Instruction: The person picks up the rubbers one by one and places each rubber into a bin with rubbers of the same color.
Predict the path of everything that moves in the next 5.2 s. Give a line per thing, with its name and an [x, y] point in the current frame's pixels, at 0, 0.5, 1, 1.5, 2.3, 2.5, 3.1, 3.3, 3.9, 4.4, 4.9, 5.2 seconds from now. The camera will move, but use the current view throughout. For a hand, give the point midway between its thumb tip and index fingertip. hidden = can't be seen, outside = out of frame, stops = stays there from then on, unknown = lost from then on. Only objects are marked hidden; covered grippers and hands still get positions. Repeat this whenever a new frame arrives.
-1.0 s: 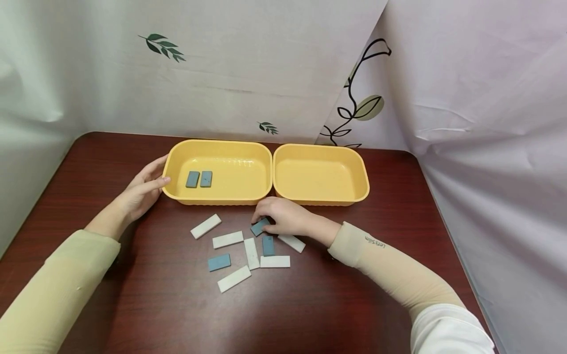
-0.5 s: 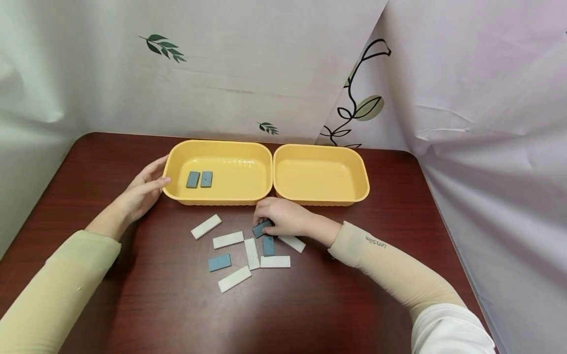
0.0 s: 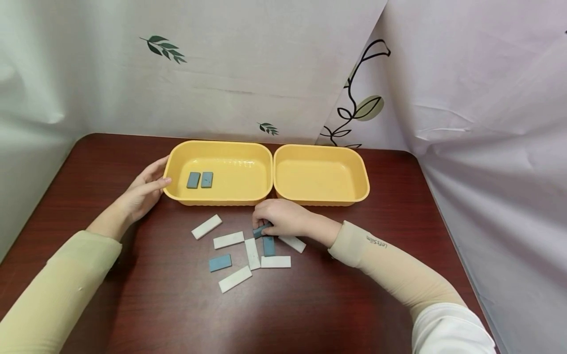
blue rectangular rubber: [261, 231] [252, 223] [234, 204] [225, 184] [222, 173] [223, 173] [222, 177] stops
right hand: [254, 233] [246, 223] [229, 203] [219, 182] [216, 169] [217, 168] [217, 173] [217, 175] [218, 178] stops

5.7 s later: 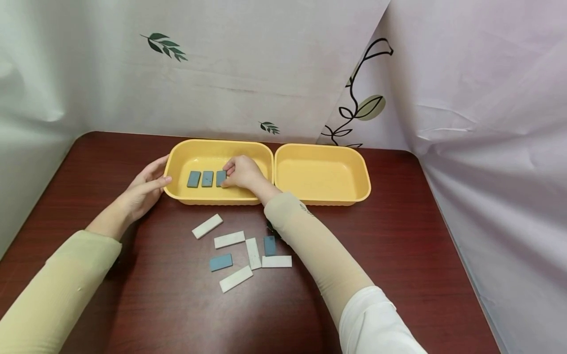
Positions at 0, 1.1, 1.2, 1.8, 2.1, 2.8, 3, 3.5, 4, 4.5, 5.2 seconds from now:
right hand: [215, 178] [214, 178] [214, 176] [214, 165] [217, 172] [232, 211] [238, 219] [254, 234] [260, 243] [262, 246] [264, 248]

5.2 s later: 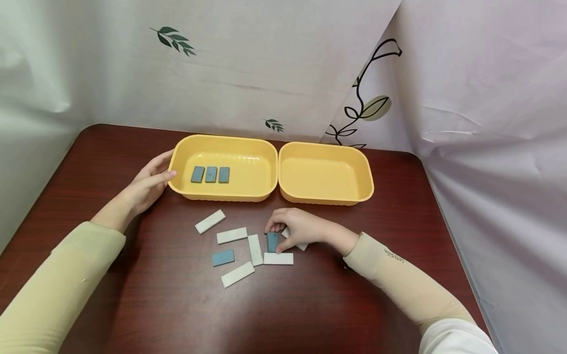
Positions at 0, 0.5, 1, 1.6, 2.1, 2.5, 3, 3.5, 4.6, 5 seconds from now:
blue rectangular rubber: [272, 243] [273, 242] [273, 242] [271, 238] [270, 226] [264, 210] [256, 193] [245, 181] [238, 172] [237, 174]
right hand: [267, 245] [267, 244] [267, 240] [264, 236] [262, 222] [258, 204] [250, 185] [238, 174] [231, 164] [230, 165]

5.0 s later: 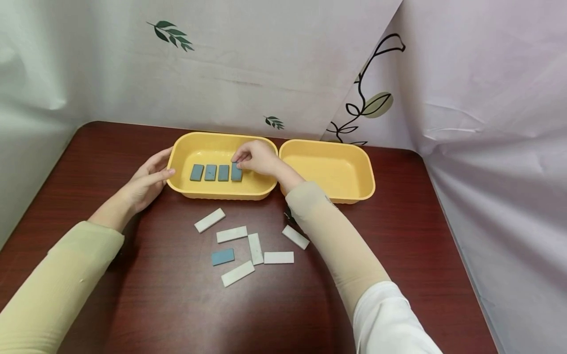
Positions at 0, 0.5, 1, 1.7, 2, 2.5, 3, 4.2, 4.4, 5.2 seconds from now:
right hand: [229, 163] [230, 162] [229, 162] [230, 169] [230, 170] [231, 172] [230, 172] [231, 170] [232, 169] [242, 162]

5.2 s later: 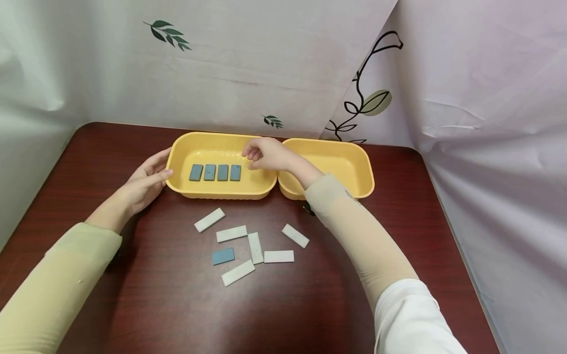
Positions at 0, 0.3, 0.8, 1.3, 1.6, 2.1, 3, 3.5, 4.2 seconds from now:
right hand: [241, 161] [243, 163] [240, 178] [235, 194] [230, 205] [221, 222] [209, 247] [211, 259] [214, 261]

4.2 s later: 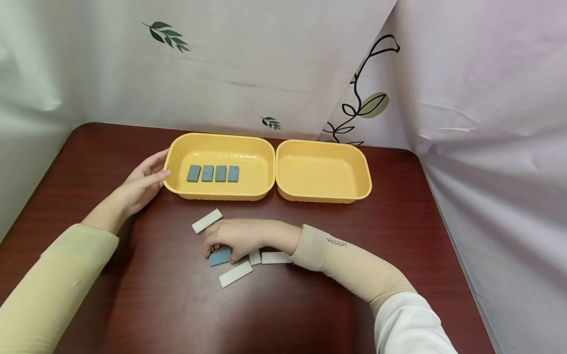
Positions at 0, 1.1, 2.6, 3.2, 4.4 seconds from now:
blue rectangular rubber: [220, 257] [220, 257] [221, 248] [220, 230] [243, 170]
right hand: [212, 262] [211, 262] [209, 249] [211, 230] [238, 165]

